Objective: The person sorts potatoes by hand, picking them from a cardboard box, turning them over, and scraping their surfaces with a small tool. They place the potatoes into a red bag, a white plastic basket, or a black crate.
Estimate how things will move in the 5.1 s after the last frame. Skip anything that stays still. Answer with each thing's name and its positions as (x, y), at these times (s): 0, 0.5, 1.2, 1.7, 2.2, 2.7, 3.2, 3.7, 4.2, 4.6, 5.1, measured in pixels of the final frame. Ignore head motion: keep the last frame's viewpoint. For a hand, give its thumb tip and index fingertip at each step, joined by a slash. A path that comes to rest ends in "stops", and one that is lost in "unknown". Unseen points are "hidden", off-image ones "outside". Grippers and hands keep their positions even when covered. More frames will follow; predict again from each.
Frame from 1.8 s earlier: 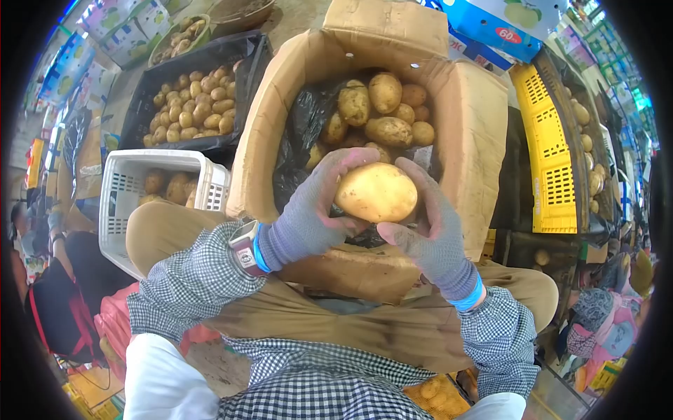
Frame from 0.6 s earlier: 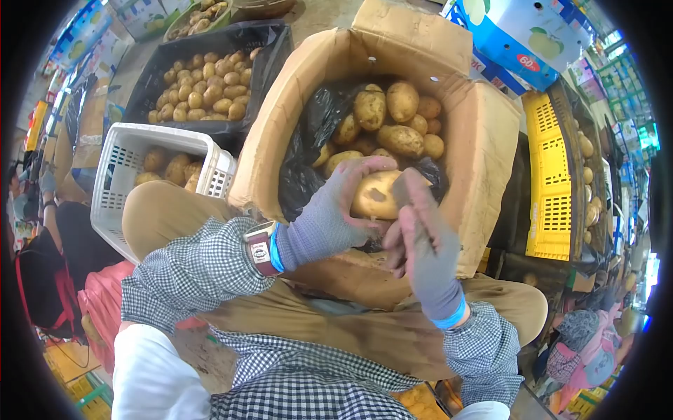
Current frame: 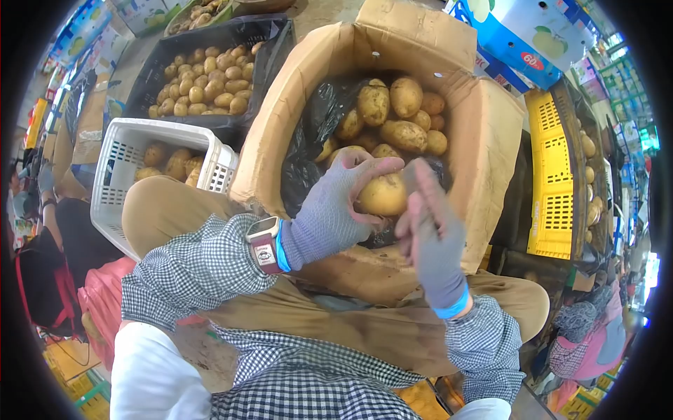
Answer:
oval yellow potato: (383, 194) (387, 192) (389, 188) (407, 191) (394, 183) (390, 183) (398, 193) (413, 187) (514, 172) (603, 277) hidden
small scraper with a green cord: (411, 181) (385, 196) (411, 189) (442, 160) (401, 190) (433, 169) (468, 172) (458, 160) hidden hidden hidden
left hand: (378, 225)/(391, 161) (369, 224)/(393, 162) (371, 217)/(403, 159) (393, 229)/(399, 153) (393, 224)/(386, 156) (394, 217)/(385, 157) (389, 228)/(395, 165) (399, 212)/(403, 153) (360, 119)/(373, 117) (355, 169)/(353, 145) (358, 182)/(350, 154)
right hand: (411, 200)/(412, 165) (392, 220)/(393, 179) (418, 219)/(419, 177) (418, 217)/(423, 168) (406, 214)/(407, 173) (432, 191)/(436, 152) (418, 210)/(434, 178) (405, 222)/(432, 159) (532, 181)/(512, 164) (601, 279)/(605, 269) (523, 338)/(520, 334)

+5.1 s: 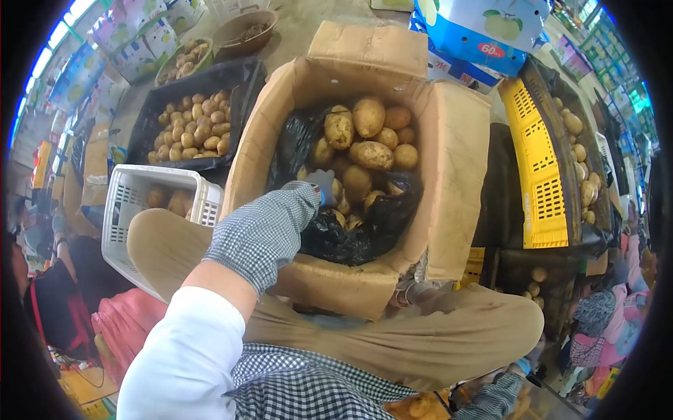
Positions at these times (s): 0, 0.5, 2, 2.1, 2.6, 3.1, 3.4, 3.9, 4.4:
round yellow potato: (331, 189) (289, 144) hidden hidden hidden hidden hidden hidden hidden
long potato with a mud patch: hidden hidden hidden hidden hidden hidden (331, 220) (334, 221) (351, 206)
small scraper with a green cord: hidden hidden (400, 195) (406, 186) (450, 184) (496, 182) (491, 184) (474, 180) (382, 195)
left hand: (335, 205)/(326, 180) (263, 110)/(301, 122) (162, 207)/(159, 204) (149, 172)/(150, 172) (311, 164)/(327, 151) (331, 213)/(334, 198) (327, 225)/(329, 218) (341, 223)/(340, 220) (336, 181)/(369, 209)
right hand: (535, 337)/(532, 333) (490, 183)/(481, 158) (400, 208)/(398, 193) (412, 200)/(406, 182) (501, 190)/(485, 168) (508, 210)/(492, 189) (501, 213)/(485, 194) (480, 210)/(465, 191) (386, 219)/(386, 180)

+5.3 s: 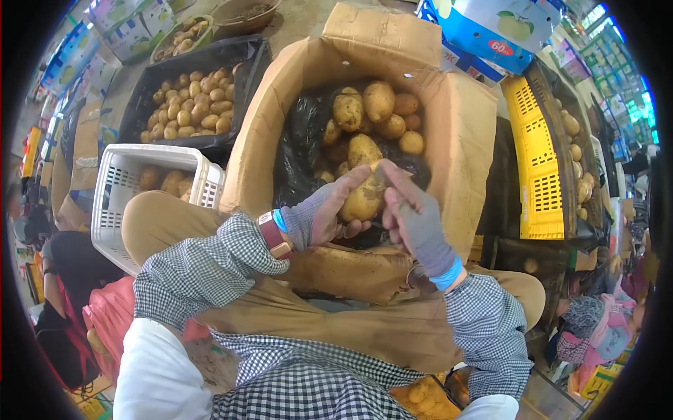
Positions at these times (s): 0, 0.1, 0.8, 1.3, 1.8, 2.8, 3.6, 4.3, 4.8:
long potato with a mud patch: (365, 193) (366, 192) (372, 183) (392, 170) (390, 170) hidden hidden hidden hidden
large muddy potato: (364, 150) (364, 150) (364, 150) (364, 150) (364, 150) (364, 150) (370, 158) (370, 182) (364, 193)
small scraper with a green cord: (380, 178) (367, 184) (361, 188) hidden hidden (460, 154) (502, 143) (409, 161) (406, 165)
left hand: (362, 166)/(377, 187) (358, 160)/(376, 179) (352, 161)/(374, 182) (383, 207)/(368, 136) (368, 206)/(371, 126) (149, 172)/(148, 155) (368, 145)/(370, 135) (344, 149)/(360, 150) (343, 145)/(356, 161)
right hand: (389, 193)/(383, 169) (379, 200)/(370, 176) (368, 205)/(366, 169) (419, 176)/(400, 167) (417, 194)/(420, 143) (451, 190)/(449, 168) (496, 175)/(491, 152) (380, 212)/(394, 168) (366, 225)/(396, 176)

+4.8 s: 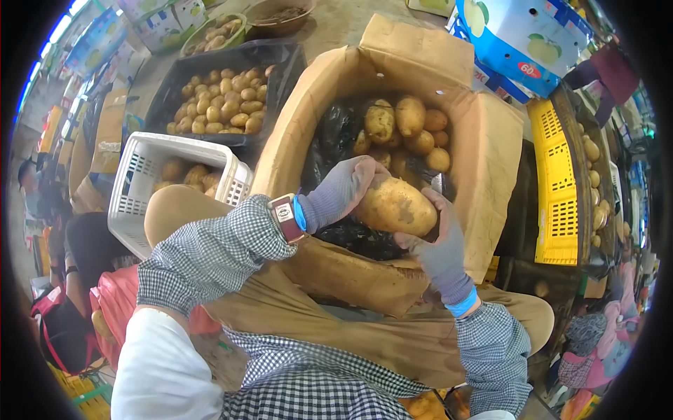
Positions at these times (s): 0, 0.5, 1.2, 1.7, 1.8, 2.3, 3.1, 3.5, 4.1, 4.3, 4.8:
large muddy potato: (394, 207) (392, 208) (398, 216) (393, 221) (392, 220) (395, 206) (373, 191) (365, 193) (368, 184) (363, 189) (363, 191)
small scraper with a green cord: (437, 184) (439, 186) (433, 184) (427, 189) (426, 188) (446, 179) (393, 190) (379, 189) (386, 187) (375, 192) (384, 183)
left hand: (380, 159)/(389, 175) (383, 175)/(389, 180) (393, 201)/(392, 188) (389, 202)/(390, 198) (386, 201)/(388, 196) (389, 172)/(407, 196) (376, 167)/(398, 176) (365, 169)/(385, 175) (367, 162)/(371, 166) (360, 167)/(364, 172) (361, 163)/(380, 174)
right hand: (394, 238)/(427, 193) (393, 239)/(426, 194) (410, 248)/(426, 195) (406, 249)/(422, 199) (406, 247)/(421, 198) (414, 227)/(434, 183) (395, 205)/(394, 180) (385, 201)/(379, 178) (394, 199)/(388, 174) (383, 206)/(376, 182) (389, 196)/(385, 170)

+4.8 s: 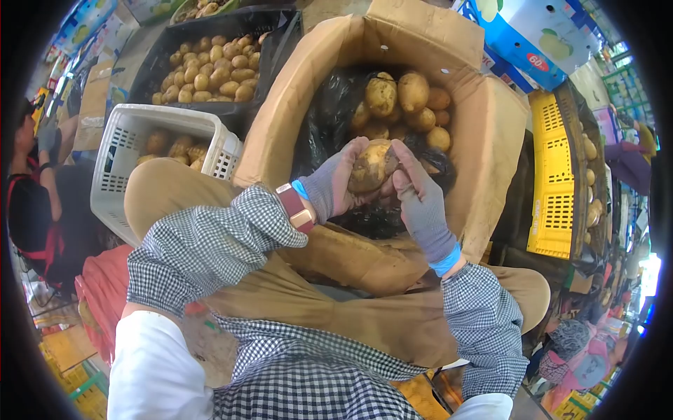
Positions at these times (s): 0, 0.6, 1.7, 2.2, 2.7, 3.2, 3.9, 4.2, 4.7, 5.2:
large muddy potato: (372, 167) (359, 181) hidden hidden hidden hidden hidden hidden hidden hidden
oblong yellow potato: hidden (378, 160) (378, 160) (383, 165) (296, 87) (191, 145) stops
small scraper with a green cord: (391, 160) (360, 178) (495, 171) (516, 167) (487, 161) (507, 167) (529, 185) (522, 188) (522, 188) (528, 188)
black plastic liner bag: (366, 218) (366, 218) (366, 218) (366, 218) (366, 218) (366, 218) (380, 184) (392, 208) (410, 210) (409, 205)
left hand: (366, 136)/(385, 149) (353, 150)/(372, 168) (210, 85)/(217, 55) (387, 183)/(395, 160) (296, 57)/(307, 84) (194, 100)/(190, 84) (434, 223)/(433, 218) (402, 185)/(400, 179) (427, 186)/(449, 163) (416, 160)/(423, 137)
right hand: (396, 174)/(392, 145) (372, 200)/(361, 172) (502, 197)/(502, 166) (514, 190)/(526, 158) (491, 188)/(493, 156) (507, 203)/(504, 163) (524, 210)/(526, 186) (519, 217)/(519, 186) (518, 215)/(518, 190) (522, 216)/(523, 191)

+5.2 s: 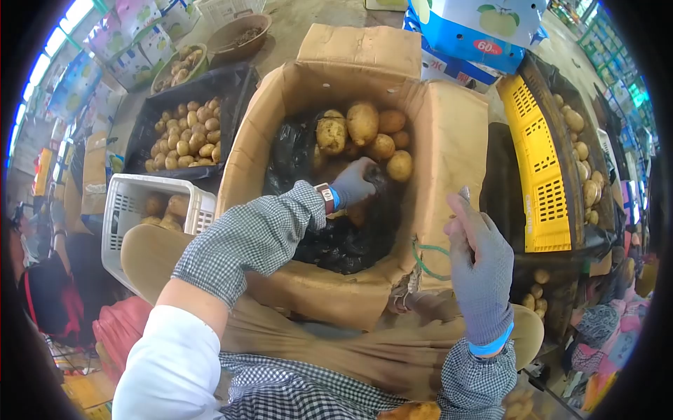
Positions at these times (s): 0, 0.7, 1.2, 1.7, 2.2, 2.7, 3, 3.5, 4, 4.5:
large flat yellow potato: (365, 208) (365, 208) (344, 221) (303, 212) (311, 206) (314, 216) (310, 217) (305, 211) (61, 325) (109, 360)
small scraper with a green cord: (465, 196) (447, 190) (448, 198) (348, 282) (382, 181) (376, 184) hidden hidden hidden hidden
black plastic liner bag: (349, 239) (300, 260) stops
left hand: (373, 190)/(377, 165) (337, 181)/(342, 188) (363, 233)/(355, 218) (279, 210)/(325, 164) (294, 190)/(323, 169) (311, 225)/(325, 178) (318, 259)/(305, 157) (314, 251)/(326, 172) (84, 336)/(62, 300) (120, 362)/(115, 367)
right hand: (462, 230)/(458, 201) (442, 223)/(439, 196) (444, 220)/(441, 193) (336, 251)/(324, 231) (342, 238)/(369, 182) (382, 197)/(371, 179) (368, 198)/(341, 192) (355, 232)/(358, 178) (347, 174)/(330, 158) (384, 164)/(369, 158)

